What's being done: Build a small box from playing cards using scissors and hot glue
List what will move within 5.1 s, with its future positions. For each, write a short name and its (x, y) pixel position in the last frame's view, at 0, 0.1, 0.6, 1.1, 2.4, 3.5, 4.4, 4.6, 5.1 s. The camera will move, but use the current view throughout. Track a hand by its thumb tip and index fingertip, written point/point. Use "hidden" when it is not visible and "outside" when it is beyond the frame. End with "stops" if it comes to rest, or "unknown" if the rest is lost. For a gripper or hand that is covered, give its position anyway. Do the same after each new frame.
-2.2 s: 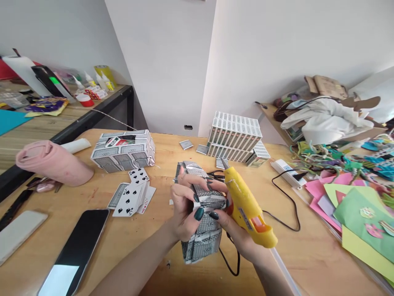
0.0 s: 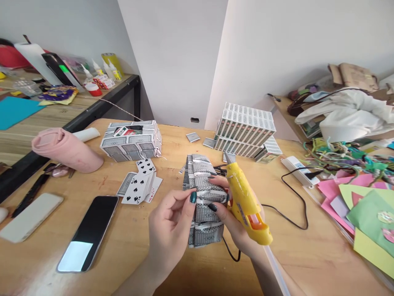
unfinished playing-card box: (203, 201) (204, 201) (205, 200) (208, 199) (197, 183) (191, 181) stops
yellow hot glue gun: (246, 204) (248, 204) (249, 203) (255, 202) hidden (262, 223) stops
left hand: (194, 198)/(197, 195) (196, 196)/(197, 195) (193, 205)/(199, 196) (201, 197)/(202, 194) (208, 212)/(205, 197) (208, 211)/(210, 198) stops

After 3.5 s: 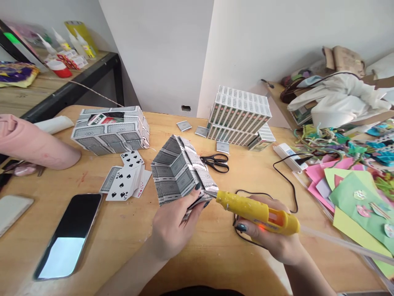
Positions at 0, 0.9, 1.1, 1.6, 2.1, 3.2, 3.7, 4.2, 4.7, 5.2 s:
right hand: (237, 224)/(239, 226) (239, 225)/(241, 230) (239, 225)/(242, 231) (239, 225)/(249, 231) (240, 223)/(253, 230) (241, 225)/(248, 228) (240, 226)/(249, 231) (240, 226)/(246, 229) (241, 224)/(252, 231) (245, 227)/(246, 227)

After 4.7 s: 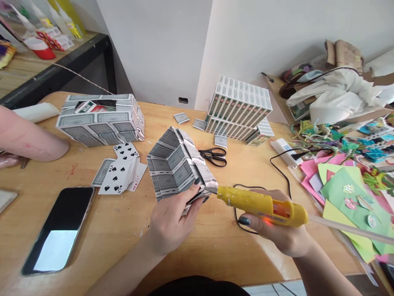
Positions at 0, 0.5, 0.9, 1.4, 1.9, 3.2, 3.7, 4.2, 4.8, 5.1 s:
yellow hot glue gun: (262, 206) (261, 205) (262, 198) (259, 199) (259, 200) (274, 197) (242, 185) (232, 177) (231, 178) (230, 180)
left hand: (200, 198)/(200, 187) (200, 198)/(197, 187) (200, 198)/(197, 188) (199, 199)/(196, 188) (199, 198)/(198, 187) (199, 198)/(208, 191) (192, 202)/(205, 198) (190, 203)/(204, 200) stops
right hand: (240, 218)/(250, 224) (243, 221)/(244, 221) (243, 213)/(247, 216) (238, 214)/(248, 218) (238, 214)/(246, 218) (258, 198)/(256, 199) (232, 193)/(227, 190) (224, 185)/(222, 186) (222, 186)/(218, 185) (222, 188)/(213, 184)

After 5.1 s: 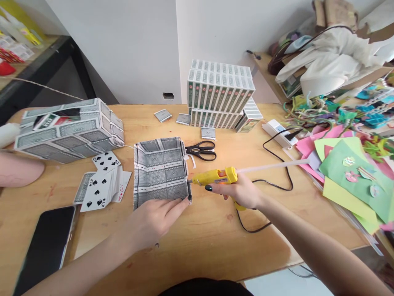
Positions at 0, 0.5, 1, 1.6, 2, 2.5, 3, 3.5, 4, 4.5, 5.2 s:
yellow hot glue gun: (217, 177) (216, 177) (217, 176) (217, 178) (217, 178) (217, 181) (217, 183) (218, 184) (219, 184) (221, 190) (231, 174)
right hand: (207, 188)/(200, 183) (207, 188)/(199, 182) (207, 186)/(207, 189) (205, 187)/(203, 188) (205, 188)/(200, 185) (207, 193)/(206, 195) (207, 194)/(208, 197) (208, 196)/(208, 198) (209, 195)/(215, 200) (211, 203)/(215, 207) (221, 180)/(218, 182)

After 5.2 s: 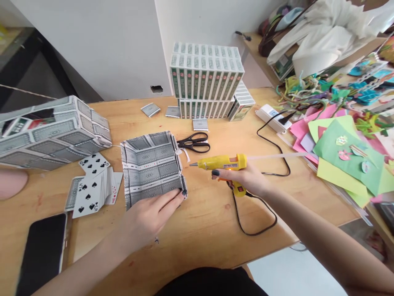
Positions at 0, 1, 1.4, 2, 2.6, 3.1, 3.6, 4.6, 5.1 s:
unfinished playing-card box: (153, 170) (151, 170) (152, 170) (152, 170) (152, 171) (147, 169) (142, 190) (135, 186) (148, 179)
yellow hot glue gun: (225, 164) (208, 176) (205, 179) (206, 179) (205, 181) (203, 170) (193, 160) (180, 154) (200, 163)
left hand: (166, 206)/(182, 198) (172, 206)/(182, 195) (173, 206)/(184, 195) (172, 207)/(183, 195) (175, 206)/(186, 191) (168, 199)/(179, 181) (147, 208)/(143, 177) (149, 203)/(141, 168) (166, 208)/(166, 166)
right hand: (214, 172)/(212, 174) (204, 174)/(190, 174) (203, 176)/(187, 170) (206, 174)/(190, 171) (206, 176)/(189, 171) (206, 166)/(188, 159) (195, 162)/(180, 142) (185, 157)/(162, 155) (204, 174)/(182, 154)

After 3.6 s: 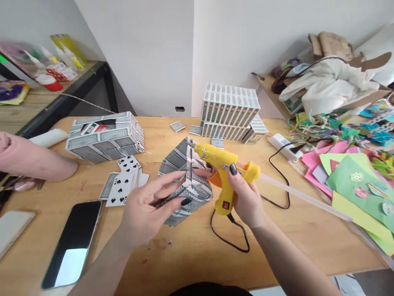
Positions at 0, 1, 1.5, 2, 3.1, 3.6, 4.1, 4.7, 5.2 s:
unfinished playing-card box: (185, 183) (182, 179) (186, 177) (190, 173) (196, 166) stops
yellow hot glue gun: (225, 167) (219, 160) (228, 170) hidden (267, 212) (268, 212) (269, 212) (259, 205) (265, 202)
left hand: (183, 199)/(184, 174) (188, 194)/(183, 168) (197, 201)/(198, 170) (204, 201)/(202, 184) (219, 204)/(215, 193) (220, 202)/(215, 191) (216, 198)/(211, 185) (212, 194)/(208, 179) (210, 193)/(207, 178)
right hand: (228, 167)/(214, 153) (225, 162)/(204, 160) (233, 177)/(212, 163) unknown

